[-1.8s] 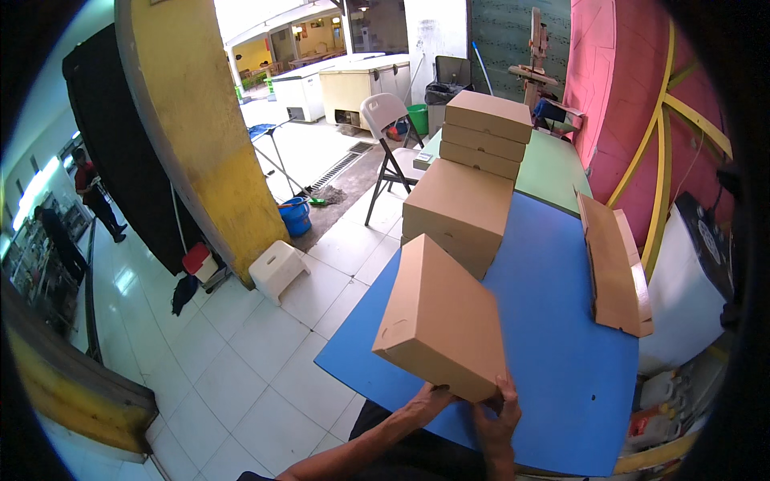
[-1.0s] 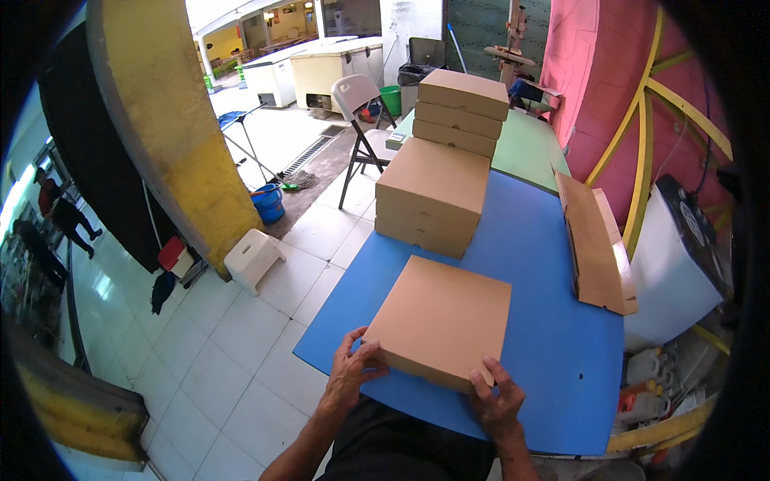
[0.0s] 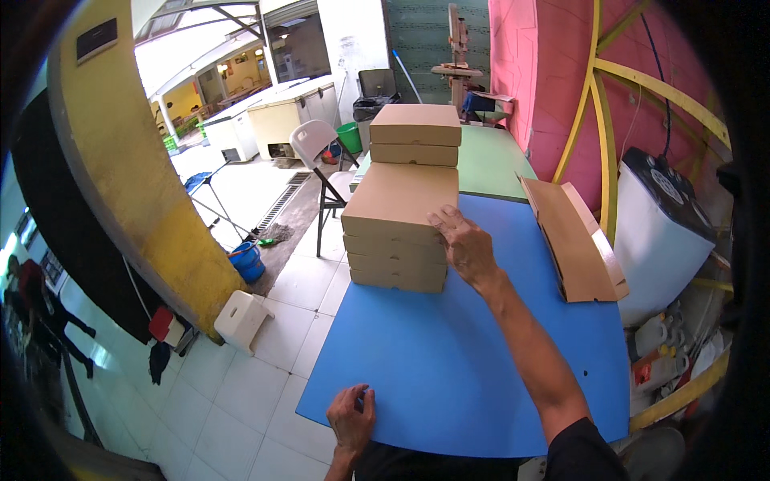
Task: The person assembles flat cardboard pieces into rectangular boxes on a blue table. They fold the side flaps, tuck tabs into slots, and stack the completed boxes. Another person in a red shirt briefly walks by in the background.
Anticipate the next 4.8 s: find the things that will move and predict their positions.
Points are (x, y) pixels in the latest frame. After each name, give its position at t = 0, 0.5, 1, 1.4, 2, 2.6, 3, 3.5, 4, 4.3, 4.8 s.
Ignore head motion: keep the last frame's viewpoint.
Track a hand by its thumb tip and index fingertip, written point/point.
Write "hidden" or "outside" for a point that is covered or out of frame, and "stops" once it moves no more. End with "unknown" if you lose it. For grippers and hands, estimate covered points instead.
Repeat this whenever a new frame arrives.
foldable cardboard box blank: (573, 240) (573, 240) (576, 240) (575, 242) (618, 180) (555, 190) (521, 351) (546, 408) (550, 419) (564, 418) (669, 399)
left hand: (370, 391)/(365, 388) (362, 392)/(360, 390) (360, 392)/(358, 393) (359, 392)/(357, 393) (363, 391)/(359, 388) (417, 395)/(375, 268) (445, 242)/(426, 208) (468, 279)/(462, 252) (350, 301)/(350, 283) (339, 261)/(335, 211) (421, 453)/(427, 439)
right hand: (443, 235)/(434, 214) (514, 239)/(528, 234) (552, 261)/(552, 264) (567, 257)/(568, 259) (654, 130)/(640, 119) (686, 68)/(682, 63) (640, 194)/(636, 185) (565, 261)/(573, 233) (407, 300)/(412, 282) (409, 297)/(420, 288) (470, 442)/(477, 424)

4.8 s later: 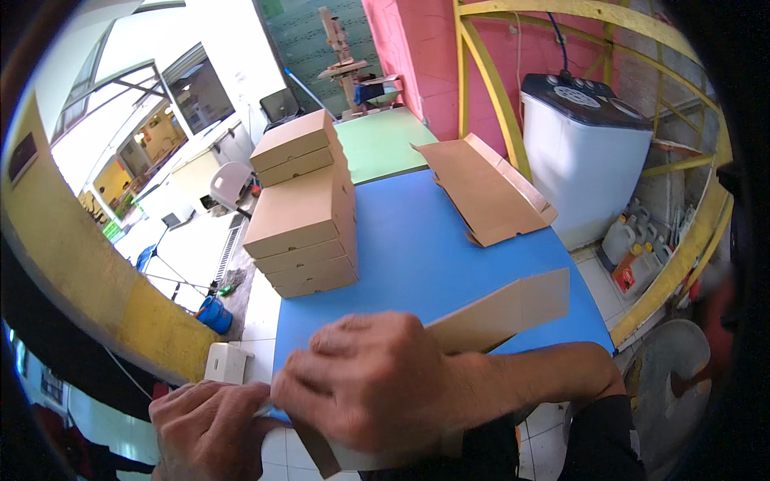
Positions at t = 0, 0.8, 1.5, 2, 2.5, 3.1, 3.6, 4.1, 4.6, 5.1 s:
foldable cardboard box blank: (463, 343) (316, 395) (329, 423) (270, 457) (332, 411) (398, 352) (400, 374) (410, 360) (405, 340) (412, 320)
left hand: (264, 410)/(256, 395) (171, 394)/(170, 399) (205, 431)/(210, 406) (190, 406)/(205, 402) (173, 414)/(225, 382) (258, 354)/(295, 339) (255, 373)/(294, 356) (281, 359)/(314, 355) (300, 360)/(322, 365) (341, 362)/(352, 346)
right hand: (296, 399)/(294, 382) (522, 339)/(530, 232) (546, 354)/(562, 311) outside/(514, 430) (528, 237)/(522, 233) (541, 206)/(509, 190) (542, 275)/(532, 254) (553, 271)/(536, 259) (521, 281)/(500, 290) (488, 308)/(485, 296)

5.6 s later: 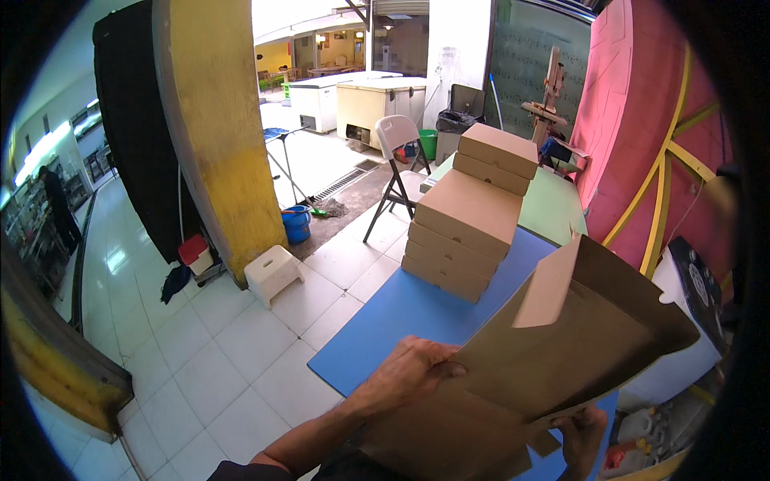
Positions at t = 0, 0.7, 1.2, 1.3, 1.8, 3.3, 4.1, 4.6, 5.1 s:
foldable cardboard box blank: (535, 373) (560, 361) (526, 377) (524, 387) (495, 402) (492, 407) (494, 398) (496, 393) (495, 390)
left hand: (464, 370)/(468, 355) (504, 372)/(515, 366) (482, 357)/(480, 373) (480, 356)/(482, 376) (464, 365)/(462, 378) (420, 428)/(411, 445) (415, 422)/(407, 435) (404, 450)/(388, 470) (403, 457)/(396, 468)
right hand: (558, 419)/(562, 404) (601, 400)/(608, 393) (557, 422)/(553, 419) (560, 413)/(553, 416) (536, 428)/(523, 427) outside outside outside outside

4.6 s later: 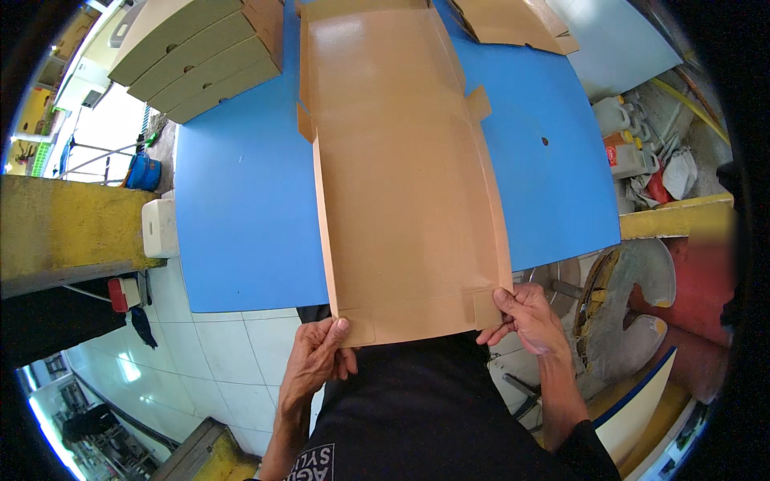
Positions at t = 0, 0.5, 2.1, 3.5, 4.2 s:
foldable cardboard box blank: (399, 156) (396, 153) hidden (421, 222) outside

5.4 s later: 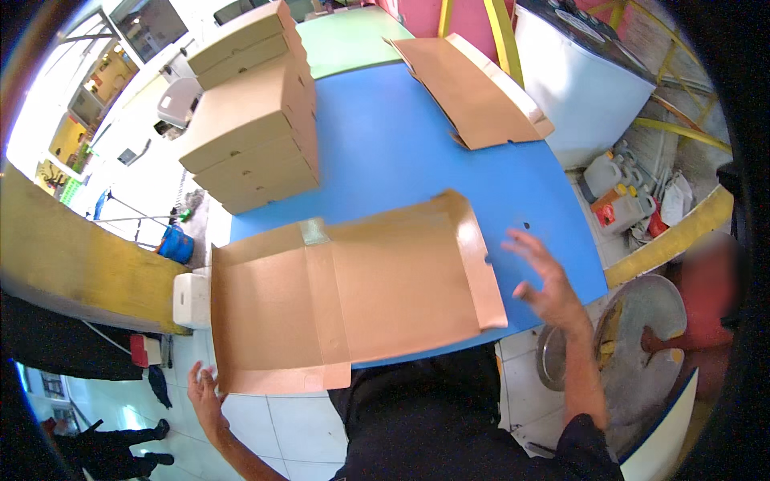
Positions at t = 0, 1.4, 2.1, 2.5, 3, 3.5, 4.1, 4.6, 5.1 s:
foldable cardboard box blank: (349, 295) (342, 280) (349, 276) (346, 273) (345, 271) (393, 280) (448, 189) (442, 178) (437, 178)
left hand: (200, 365)/(202, 362) (501, 270)/(497, 257) (500, 260)/(495, 254) (500, 263)/(495, 259) (496, 280)/(496, 263) (528, 381)/(523, 375) (503, 339)/(497, 328) (472, 324)/(465, 324) (469, 307)/(458, 300)
right hand: (503, 297)/(506, 239) (495, 276)/(505, 259) (502, 269)/(510, 257) (504, 268)/(514, 253) (515, 250)/(531, 227) (549, 261)/(555, 261) (505, 286)/(508, 274) (496, 282)/(500, 270) (479, 309)/(485, 285)

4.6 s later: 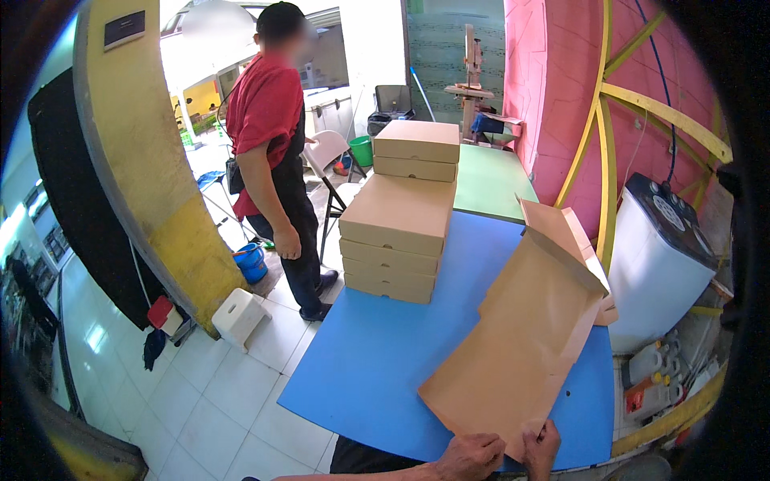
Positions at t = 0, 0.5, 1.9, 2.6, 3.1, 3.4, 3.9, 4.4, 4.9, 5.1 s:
foldable cardboard box blank: (523, 337) (520, 335) (517, 345) (516, 345) (502, 348) (456, 380) (439, 386) (446, 380) (448, 389) (453, 390)
left hand: (498, 454)/(492, 452) (498, 441)/(492, 434) (495, 440)/(489, 437) (492, 445)/(486, 440) (434, 451)/(425, 446) (313, 432)/(321, 424) (446, 453)/(462, 446) (468, 447)/(484, 435) (535, 443)/(524, 443) (540, 442)/(533, 437)
right hand: (526, 430)/(533, 422) (507, 445)/(518, 429) (498, 440)/(512, 427) (496, 440)/(511, 427) (497, 450)/(509, 429) (548, 441)/(546, 417) (538, 449)/(535, 435) (530, 448)/(542, 427) (527, 444)/(550, 435) (527, 441)/(550, 431)

